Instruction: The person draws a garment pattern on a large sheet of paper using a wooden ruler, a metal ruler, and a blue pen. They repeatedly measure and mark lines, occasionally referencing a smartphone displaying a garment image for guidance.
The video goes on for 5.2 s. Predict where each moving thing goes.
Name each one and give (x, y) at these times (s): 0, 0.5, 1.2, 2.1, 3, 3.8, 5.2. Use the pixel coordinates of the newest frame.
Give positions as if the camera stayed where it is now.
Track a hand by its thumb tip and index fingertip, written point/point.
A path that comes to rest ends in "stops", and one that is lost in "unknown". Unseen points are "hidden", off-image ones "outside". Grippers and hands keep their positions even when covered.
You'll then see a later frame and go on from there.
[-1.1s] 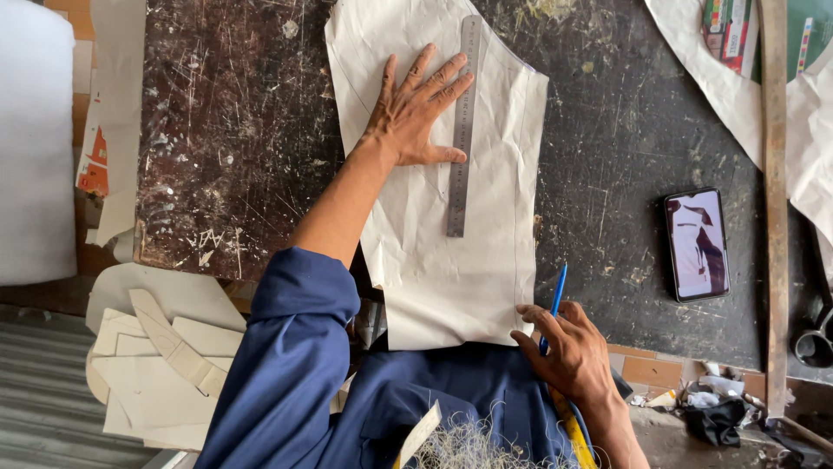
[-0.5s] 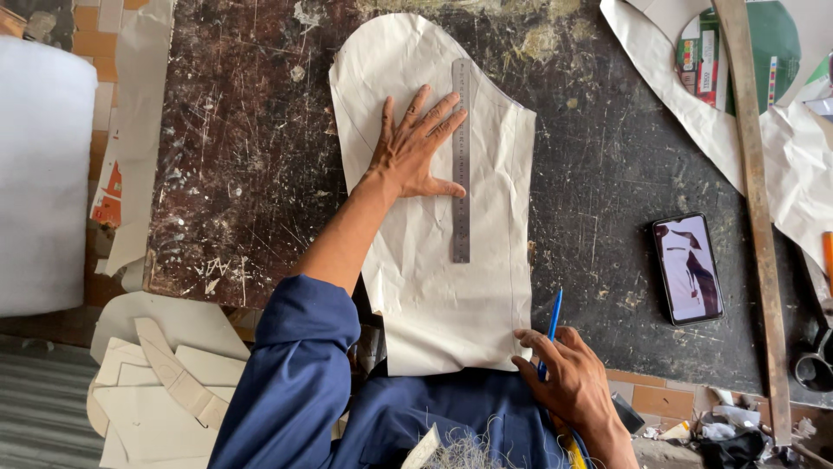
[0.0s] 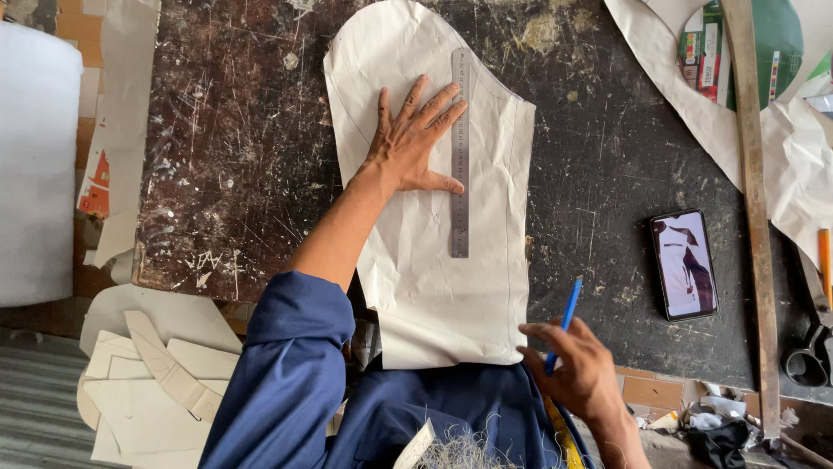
metal ruler: (459, 152) (463, 153) (464, 154) (465, 152) (467, 151) (465, 152) (362, 160)
blue pen: (564, 324) (545, 170) (498, 78) (489, 79) (493, 251) (487, 283) (686, 336)
left hand: (461, 202)/(462, 102) (461, 210)/(463, 101) (463, 208)/(463, 103) (462, 206)/(465, 100) (461, 209)/(467, 100) (459, 207)/(465, 102) (378, 206)/(340, 108)
right hand: (521, 351)/(526, 327) (554, 166)/(538, 153) (492, 79)/(493, 65) (485, 76)/(484, 67) (487, 249)/(485, 237) (483, 281)/(484, 268) (669, 334)/(686, 331)

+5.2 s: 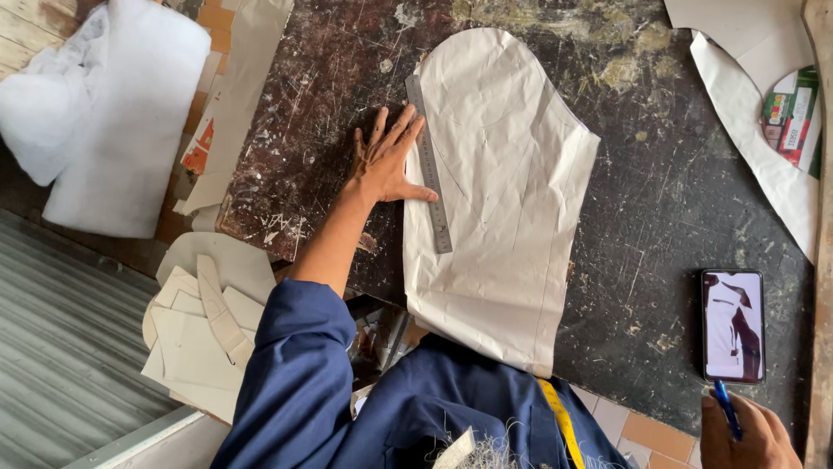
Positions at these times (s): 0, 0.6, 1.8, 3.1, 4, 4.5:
metal ruler: (428, 164) (429, 174) (430, 172) (430, 188) (434, 198) (438, 200)
blue pen: (728, 409) (729, 401) (792, 344) (783, 352) (786, 350) (819, 379)
left hand: (433, 208)/(419, 115) (436, 213)/(411, 129) (453, 226)/(436, 196) (450, 228)/(434, 196) (449, 232)/(433, 200) (457, 224)/(445, 192)
right hand: (708, 402)/(728, 404) (712, 389)/(727, 391) (744, 363)/(763, 312) (775, 346)/(758, 319) (779, 350)/(752, 319) (806, 374)/(782, 341)

